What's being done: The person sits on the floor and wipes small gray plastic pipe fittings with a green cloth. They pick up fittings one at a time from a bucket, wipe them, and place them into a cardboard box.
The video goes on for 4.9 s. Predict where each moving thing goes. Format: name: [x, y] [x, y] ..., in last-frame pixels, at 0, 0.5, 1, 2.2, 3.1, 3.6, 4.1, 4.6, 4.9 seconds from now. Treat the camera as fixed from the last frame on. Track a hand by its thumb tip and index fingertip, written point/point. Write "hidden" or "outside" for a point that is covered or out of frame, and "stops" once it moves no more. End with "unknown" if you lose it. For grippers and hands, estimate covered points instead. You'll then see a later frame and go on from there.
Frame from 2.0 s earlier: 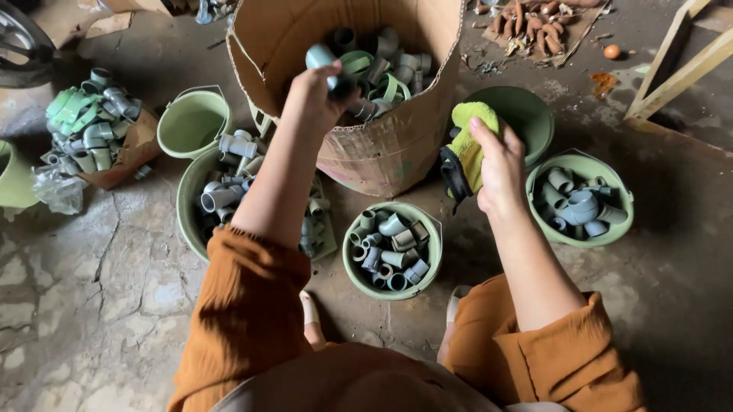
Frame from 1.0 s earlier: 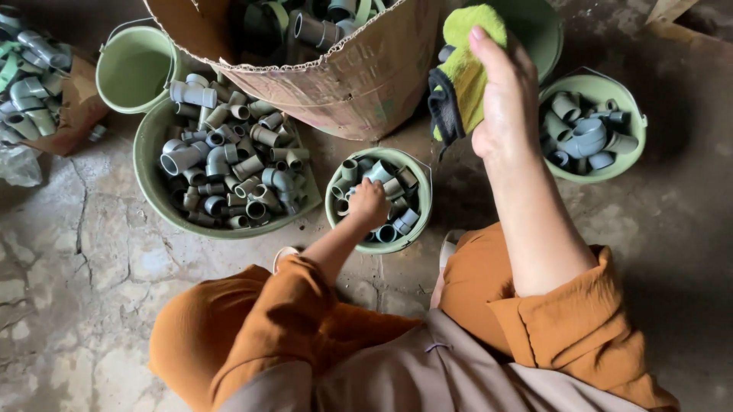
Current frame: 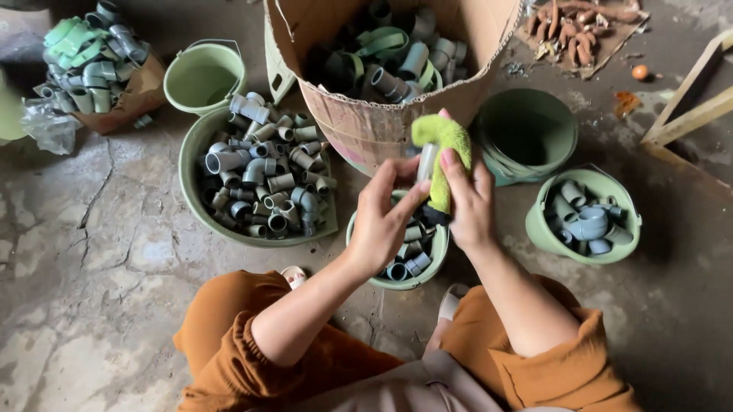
green cloth with black trim: [447, 158] [388, 179] [408, 170] [402, 193] [398, 188] [419, 184] [429, 185] [420, 178] [410, 186]
small gray pipe fitting: [427, 164] [375, 154] [390, 164] [386, 173] [380, 182] [387, 181] [402, 203] [363, 182] [396, 86]
left hand: [431, 184]/[425, 165] [371, 170]/[375, 157] [384, 181]/[390, 161] [392, 187]/[378, 165] [399, 184]/[394, 172] [406, 193]/[389, 174] [400, 205]/[404, 181] [366, 175]/[362, 179] [382, 67]/[385, 90]
right hand: [447, 149]/[447, 113] [383, 200]/[387, 156] [406, 181]/[420, 130] [396, 187]/[401, 151] [386, 191]/[392, 162] [411, 173]/[415, 156] [410, 172]/[415, 169] [437, 201]/[413, 176] [416, 198]/[404, 194]

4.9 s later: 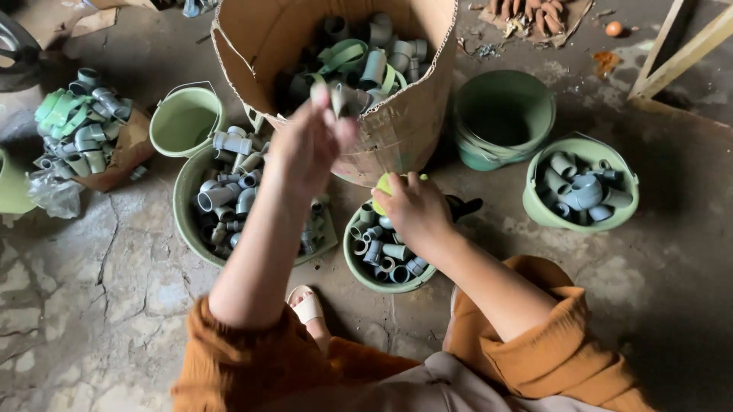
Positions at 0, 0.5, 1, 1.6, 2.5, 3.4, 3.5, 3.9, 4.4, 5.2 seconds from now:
green cloth with black trim: [387, 190] [426, 149] [397, 152] [377, 176] [400, 160] [439, 146] [420, 153] [374, 175] [357, 180] [354, 189]
blue threaded pipe adapter: [387, 221] [387, 221] [387, 221] [387, 221] [387, 221] [387, 213] [393, 187] [309, 151] [337, 202] [309, 188]
left hand: [324, 87]/[334, 107] [421, 199]/[422, 198] [388, 188]/[367, 165] [366, 193]/[355, 175] [381, 198]/[359, 177] [386, 220]/[382, 232] [387, 198]/[370, 191] [300, 167]/[318, 156] [340, 203]/[342, 177] [348, 203]/[349, 198]
right hand: [395, 201]/[383, 199] [418, 146]/[420, 110] [398, 147]/[413, 120] [383, 170]/[410, 122] [397, 161]/[389, 163] [466, 112]/[433, 124] [426, 133]/[434, 130] [390, 193]/[374, 180] [373, 187]/[357, 153] [364, 205]/[342, 173]

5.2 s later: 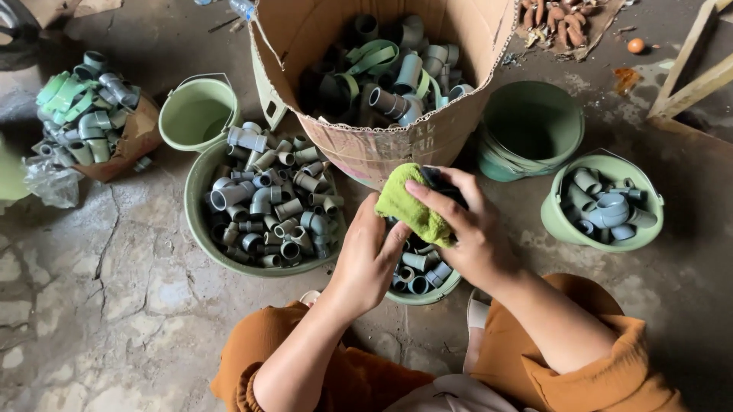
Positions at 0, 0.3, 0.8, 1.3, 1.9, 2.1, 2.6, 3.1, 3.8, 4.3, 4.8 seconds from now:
green cloth with black trim: [412, 203] [445, 186] [370, 205] [391, 224] [421, 198] [411, 184] [429, 204] [415, 192] [415, 203] [420, 201] [413, 203]
blue threaded pipe adapter: [368, 198] [355, 194] [297, 189] [325, 187] [402, 204] [414, 213] [408, 233] [401, 219] [389, 197] [395, 192] [380, 179]
left hand: [408, 218]/[401, 210] [347, 182]/[369, 198] [337, 183]/[326, 184] [369, 185]/[361, 178] [386, 202]/[396, 190] [402, 213]/[418, 213] [403, 214]/[419, 236] [388, 205]/[411, 195] [395, 212]/[423, 200] [405, 207]/[398, 188] [385, 188]/[394, 175]
right hand: [417, 218]/[406, 186] [438, 183]/[438, 161] [414, 249]/[418, 228] [402, 225]/[390, 198] [396, 240]/[424, 172] [427, 198]/[406, 169] [408, 235]/[403, 199] [412, 218]/[392, 188] [405, 238]/[404, 197] [409, 222]/[414, 183] [403, 223]/[396, 196]

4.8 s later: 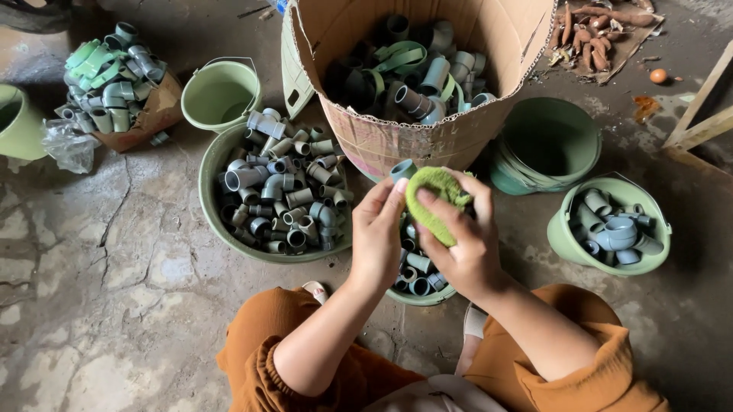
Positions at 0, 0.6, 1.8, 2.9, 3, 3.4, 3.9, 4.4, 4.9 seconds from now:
green cloth with black trim: [435, 200] [452, 218] [451, 207] [485, 180] [495, 176] [519, 164] [513, 172] [531, 158] [468, 184]
blue threaded pipe adapter: [403, 174] [424, 187] [424, 184] hidden hidden hidden hidden hidden hidden
gray-green tee pipe fitting: hidden hidden hidden [415, 223] [415, 223] [396, 223] [383, 223] [455, 195] [470, 230]
left hand: [408, 183]/[418, 171] [438, 206]/[426, 176] [421, 192]/[415, 162] unknown
right hand: [422, 219]/[421, 191] [459, 190]/[442, 172] [440, 208]/[440, 172] [484, 157]/[474, 159] [496, 152]/[490, 157] [526, 141]/[516, 148] [517, 147]/[505, 150] [533, 138]/[542, 125] [484, 179]/[466, 170]

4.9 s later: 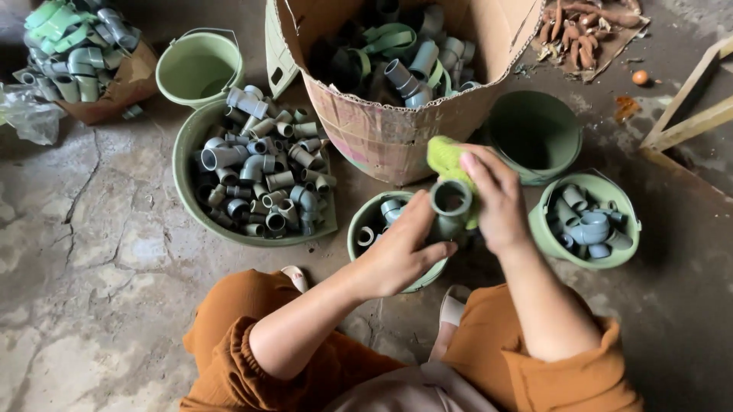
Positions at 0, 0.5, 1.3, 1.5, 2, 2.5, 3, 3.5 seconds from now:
green cloth with black trim: [451, 164] [436, 173] [436, 161] [450, 179] [407, 193] [426, 229] [436, 205] [420, 213]
gray-green tee pipe fitting: [450, 208] [377, 143] [445, 192] [422, 177] [352, 148] [405, 176] [389, 162] [369, 156]
left hand: [454, 241]/[455, 189] [394, 175]/[389, 141] [449, 208]/[428, 184] [421, 179]/[410, 159] [335, 140]/[354, 123] [389, 163]/[398, 135] [391, 168]/[381, 151] [360, 140]/[382, 151]
right hand: [467, 158]/[450, 149] [422, 190]/[419, 167] [478, 161]/[449, 164] [452, 172]/[450, 147] [394, 212]/[398, 176] [412, 207]/[404, 179] [403, 211]/[424, 192] [401, 236]/[402, 213]

